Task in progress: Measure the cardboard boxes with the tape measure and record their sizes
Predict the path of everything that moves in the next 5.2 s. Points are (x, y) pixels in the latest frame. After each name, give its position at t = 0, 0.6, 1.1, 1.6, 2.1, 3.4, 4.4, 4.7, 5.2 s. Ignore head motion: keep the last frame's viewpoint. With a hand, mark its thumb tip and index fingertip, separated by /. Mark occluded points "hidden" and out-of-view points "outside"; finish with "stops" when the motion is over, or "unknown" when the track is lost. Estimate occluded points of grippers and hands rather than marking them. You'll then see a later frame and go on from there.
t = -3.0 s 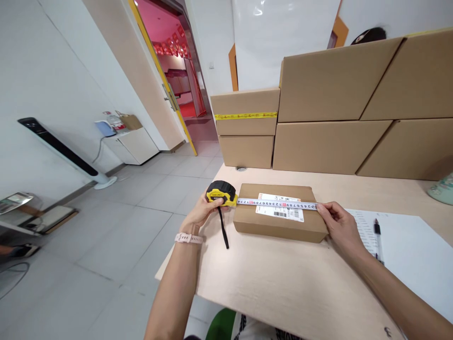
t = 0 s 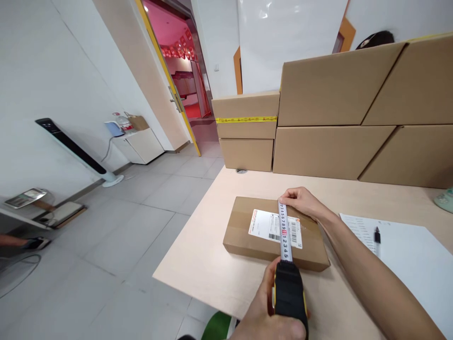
yellow and black tape measure: (290, 295) (291, 295) (289, 296) (200, 283) (207, 255) (224, 251) (253, 231) (254, 234) (255, 237)
small flat cardboard box with shipping label: (275, 232) (275, 232) (275, 232) (275, 232) (278, 240) (286, 199) stops
right hand: (278, 200)/(282, 205) (278, 201)/(281, 205) (278, 200)/(282, 205) (326, 211)/(318, 210) (326, 277)/(314, 245) (311, 207)/(317, 185) (319, 171)/(300, 175) (307, 167)/(291, 177) (309, 166)/(291, 175)

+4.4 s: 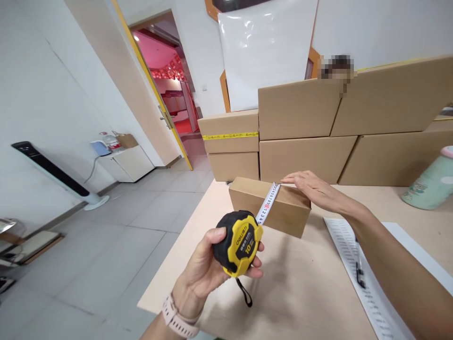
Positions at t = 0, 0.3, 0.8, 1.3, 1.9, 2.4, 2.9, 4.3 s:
yellow and black tape measure: (238, 243) (240, 246) (242, 248) (242, 249) (242, 250) (242, 249) (242, 249) (255, 317)
left hand: (226, 229)/(255, 229) (228, 235)/(256, 232) (229, 239)/(259, 234) (230, 241)/(258, 234) (230, 241)/(258, 235) (230, 242)/(258, 235) (230, 241)/(258, 235) outside/(270, 260)
right hand: (294, 181)/(280, 185) (285, 177)/(274, 187) (288, 176)/(275, 185) (287, 176)/(274, 185) (287, 176)/(275, 185) (287, 177)/(275, 184) (287, 177)/(275, 185) (344, 251)/(333, 239)

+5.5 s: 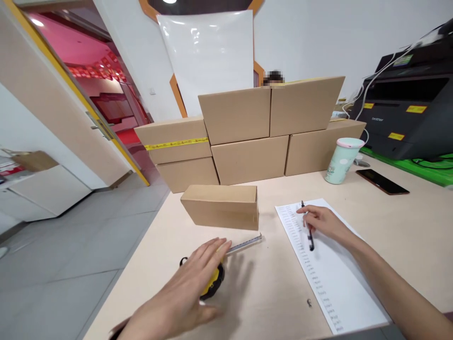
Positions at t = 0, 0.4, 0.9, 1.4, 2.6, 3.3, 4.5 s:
black and clear pen: (307, 225) (332, 222) (329, 214) stops
left hand: (213, 306)/(233, 246) (347, 318)/(321, 259) (345, 303)/(315, 251) unknown
right hand: (305, 217)/(298, 217) (310, 213)/(314, 217) (297, 215)/(302, 221) (297, 218)/(308, 226) (300, 223)/(311, 230) stops

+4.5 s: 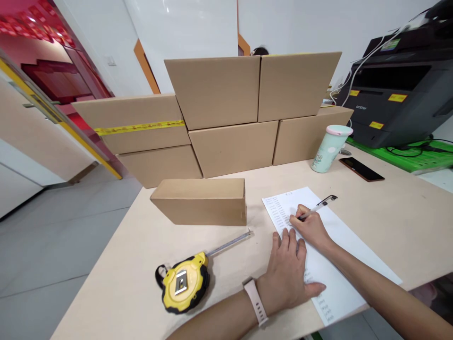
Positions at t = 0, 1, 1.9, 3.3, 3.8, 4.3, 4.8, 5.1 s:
yellow and black tape measure: (185, 282) (185, 282) (185, 282) (197, 275) (179, 305) (158, 305) (130, 306) (141, 277)
small flat cardboard box with shipping label: (200, 201) (200, 201) (200, 201) (200, 201) (210, 214) (214, 252) (220, 252) (220, 252)
black and clear pen: (316, 208) (318, 208) (318, 207) (299, 213) stops
left hand: (336, 292)/(303, 241) (335, 289)/(303, 241) (336, 290)/(303, 241) (203, 305)/(195, 254) outside/(184, 280) unknown
right hand: (292, 217)/(302, 221) (294, 216)/(303, 221) (295, 216)/(303, 220) (243, 214)/(241, 182) (217, 209)/(212, 182) (257, 259)/(229, 264) (244, 247)/(235, 217) (242, 229)/(241, 225)

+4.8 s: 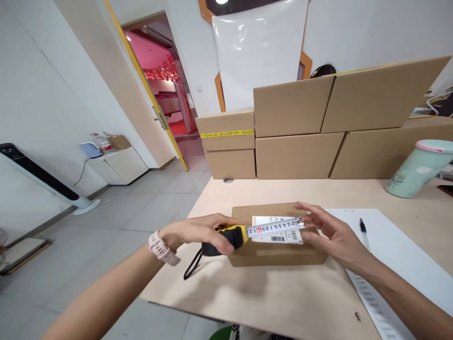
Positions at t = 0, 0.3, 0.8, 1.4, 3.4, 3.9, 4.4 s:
yellow and black tape measure: (224, 239) (225, 227) (207, 225) (204, 224) (204, 228) stops
left hand: (232, 255)/(251, 237) (231, 236)/(244, 223) (215, 221)/(221, 223) (212, 218)/(218, 221) (211, 221)/(219, 224) stops
right hand: (303, 230)/(295, 207) (302, 217)/(298, 216) (310, 217)/(312, 221) (307, 218)/(315, 223) unknown

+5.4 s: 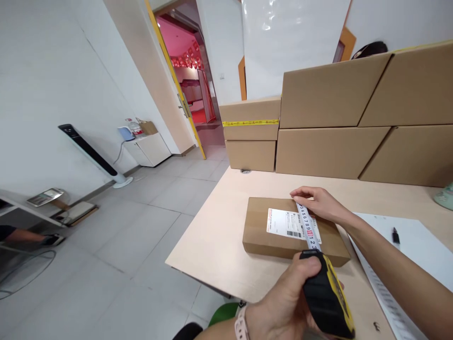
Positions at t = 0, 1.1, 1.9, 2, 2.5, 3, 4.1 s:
yellow and black tape measure: (326, 293) (326, 308) (329, 306) (329, 306) (329, 307) (328, 307) (231, 255)
left hand: (312, 261)/(325, 260) (335, 292)/(325, 260) (339, 298)/(324, 258) (339, 297)/(324, 257) (337, 297)/(324, 258) (333, 297)/(320, 259) (215, 248)/(224, 221)
right hand: (294, 198)/(290, 198) (293, 199)/(296, 204) (293, 199)/(297, 203) (293, 199)/(296, 203) (293, 199)/(296, 203) (292, 200)/(296, 203) (355, 273)/(352, 235)

